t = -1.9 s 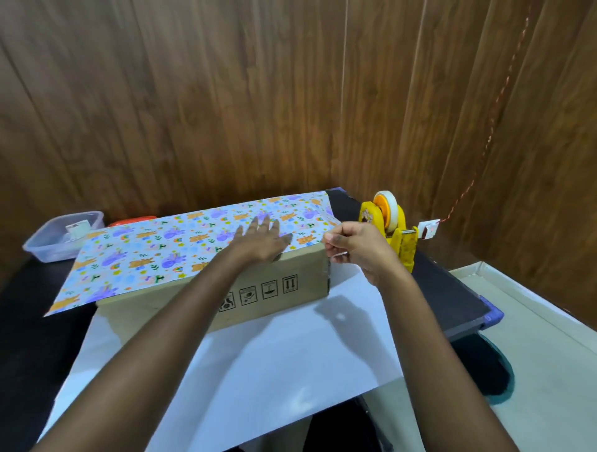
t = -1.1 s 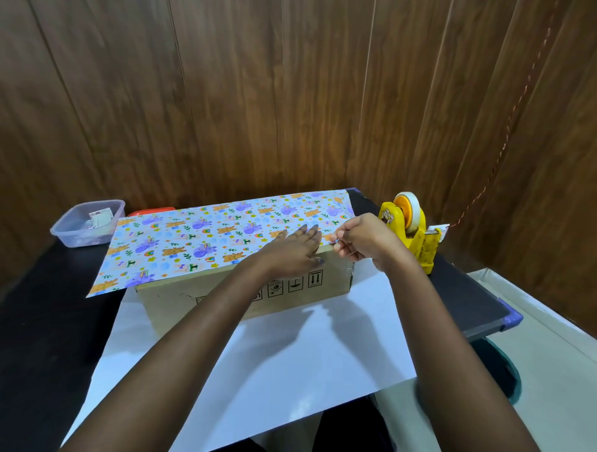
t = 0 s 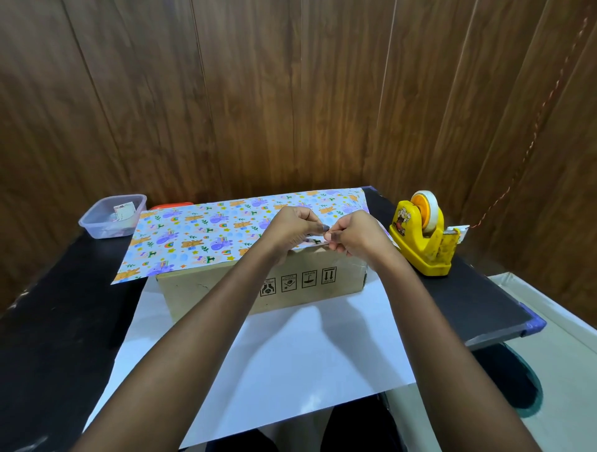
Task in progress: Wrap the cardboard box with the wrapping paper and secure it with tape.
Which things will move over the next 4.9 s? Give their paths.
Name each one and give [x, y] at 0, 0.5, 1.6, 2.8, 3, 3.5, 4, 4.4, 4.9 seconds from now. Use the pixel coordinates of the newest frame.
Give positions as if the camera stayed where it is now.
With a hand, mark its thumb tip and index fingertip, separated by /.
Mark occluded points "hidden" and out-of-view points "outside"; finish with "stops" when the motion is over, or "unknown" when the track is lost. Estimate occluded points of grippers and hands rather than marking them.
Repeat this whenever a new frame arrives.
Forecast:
piece of clear tape: [327, 232] [328, 234] [331, 227] [334, 239] [337, 240] [336, 239] [338, 239] [338, 240] hidden
left hand: [326, 230]/[320, 231] [325, 226]/[320, 227] [328, 222]/[323, 228] [326, 254]/[335, 229] [326, 254]/[334, 229] [327, 253]/[338, 230] [326, 252]/[337, 231] [327, 252]/[337, 231] [327, 252]/[333, 235]
right hand: [327, 237]/[327, 243] [330, 237]/[338, 240] [334, 231]/[341, 236] [347, 240]/[332, 239] [361, 239]/[347, 232] [356, 253]/[334, 233] [356, 251]/[336, 234] [358, 257]/[338, 233] [368, 251]/[344, 244]

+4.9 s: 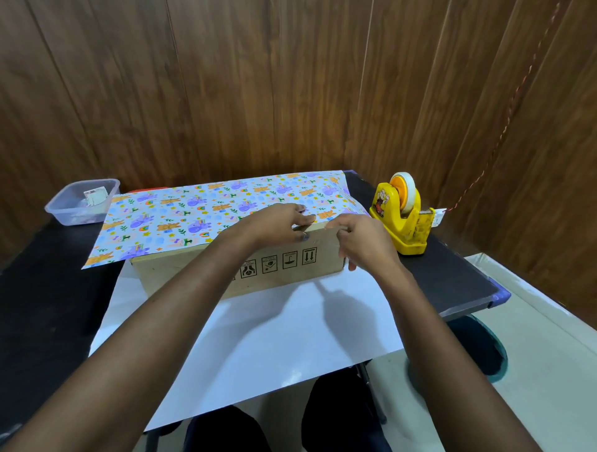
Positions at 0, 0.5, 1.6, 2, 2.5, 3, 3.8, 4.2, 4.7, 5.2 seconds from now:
patterned wrapping paper: [221, 211] [225, 211] [236, 210] [234, 209] [233, 210] [224, 204] [226, 205] [228, 204] [224, 212] [224, 214]
piece of clear tape: hidden hidden hidden [427, 214] [423, 232] [330, 211] [190, 244] [192, 245] [192, 245] hidden
left hand: [306, 233]/[313, 216] [376, 201]/[383, 200] [364, 202]/[375, 197] [352, 202]/[361, 197] [349, 202]/[359, 198] [265, 237]/[261, 199] [176, 261]/[179, 224] stops
right hand: [347, 231]/[324, 224] [424, 199]/[425, 210] [423, 208]/[419, 220] [426, 212]/[418, 221] [418, 228]/[414, 233] [332, 209]/[326, 213] [202, 242]/[196, 250] [196, 241]/[200, 248] [203, 267]/[198, 250] [207, 274]/[203, 250]

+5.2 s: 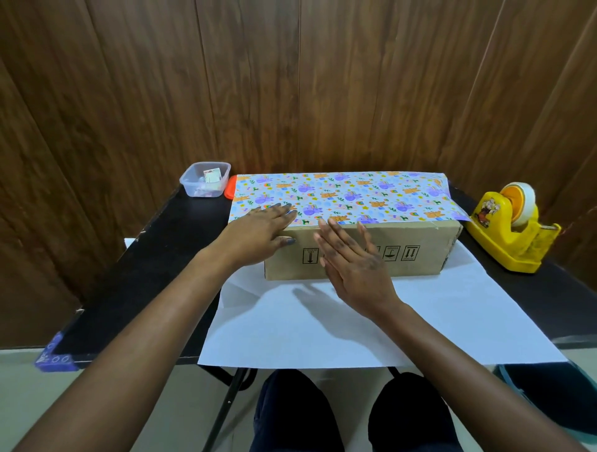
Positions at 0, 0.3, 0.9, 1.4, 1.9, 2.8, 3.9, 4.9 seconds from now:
patterned wrapping paper: [342, 199] [341, 197] [345, 198] [352, 207] [356, 212] [360, 221] [357, 220] [352, 214]
left hand: [295, 235]/[299, 205] [296, 234]/[299, 203] [323, 238]/[326, 206] [347, 245]/[341, 211] [355, 218]/[350, 225] [324, 218]/[316, 215] [307, 221]/[285, 226] [399, 237]/[403, 202]
right hand: [323, 250]/[318, 229] [319, 232]/[315, 226] [372, 219]/[364, 216] [387, 375]/[366, 326] [387, 242]/[398, 253] [416, 219]/[429, 217] [443, 212]/[451, 215] [438, 206]/[451, 209]

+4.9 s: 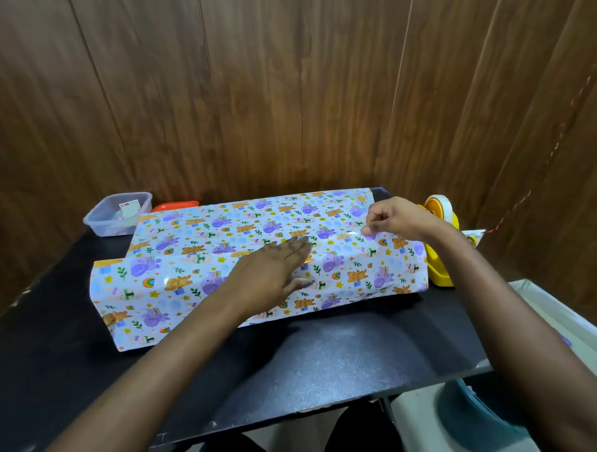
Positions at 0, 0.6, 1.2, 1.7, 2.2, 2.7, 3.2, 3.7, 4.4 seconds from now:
patterned wrapping paper: [266, 250] [270, 253] [242, 277] [257, 265] [264, 257] [249, 256] [248, 259] [251, 249] [251, 251]
left hand: [313, 273]/[317, 232] [277, 240]/[277, 218] [235, 238]/[204, 229] [219, 252]/[201, 264] [250, 287]/[259, 296] [228, 228]/[224, 240] [202, 205]/[206, 208] [204, 203]/[210, 204] [205, 213]/[206, 213]
right hand: [357, 231]/[370, 234] [317, 246]/[306, 233] [325, 237]/[356, 236] [306, 220]/[312, 226] [261, 206]/[263, 206] [220, 219]/[221, 204] [259, 194]/[254, 196] [238, 295]/[218, 248] [240, 288]/[216, 250]

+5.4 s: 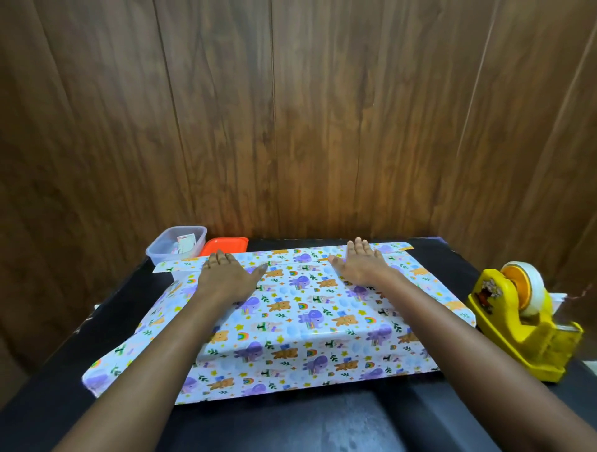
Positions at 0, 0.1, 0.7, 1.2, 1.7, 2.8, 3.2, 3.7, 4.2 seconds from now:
piece of clear tape: hidden hidden hidden hidden hidden [565, 335] [342, 261] [300, 259] [315, 273]
left hand: [264, 265]/[224, 249] [264, 265]/[226, 250] [316, 272]/[307, 253] [331, 273]/[309, 252] [328, 274]/[309, 257] [326, 276]/[305, 266] [310, 281]/[297, 256] [310, 282]/[290, 252] [311, 285]/[298, 253]
right hand: [330, 256]/[351, 240] [335, 258]/[357, 243] [347, 258]/[361, 248] [501, 255]/[495, 246] [549, 297]/[554, 307] [559, 331]/[551, 342] [342, 260]/[346, 271] [306, 260]/[301, 267] [314, 277]/[330, 281]

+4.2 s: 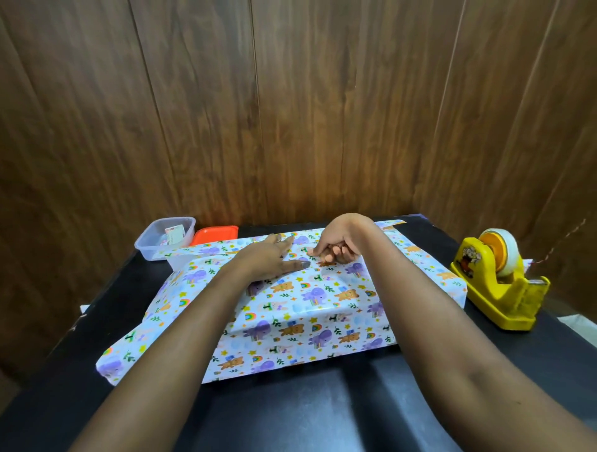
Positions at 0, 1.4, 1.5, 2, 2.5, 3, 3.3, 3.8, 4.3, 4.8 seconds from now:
patterned wrapping paper: [285, 291] [287, 288] [287, 288] [287, 289] [278, 286] [273, 285] [276, 285] [275, 286] [278, 282] [292, 283]
piece of clear tape: hidden [534, 280] [536, 281] [530, 279] [368, 224] [351, 232] [355, 235] [372, 236] hidden hidden
left hand: [309, 263]/[293, 234] [322, 247]/[299, 236] [326, 244]/[296, 238] [321, 245]/[319, 230] [357, 243]/[354, 229] [360, 244]/[345, 226] [360, 245]/[349, 221] [361, 244]/[357, 225] [368, 238]/[340, 238] [407, 236]/[384, 224]
right hand: [311, 256]/[327, 258] [531, 278]/[533, 294] [531, 276]/[527, 294] [526, 274]/[515, 281] [368, 229]/[365, 227] [358, 236]/[357, 242] [357, 237]/[368, 237] [374, 239]/[378, 240] [454, 223]/[453, 229] [526, 266]/[525, 266]

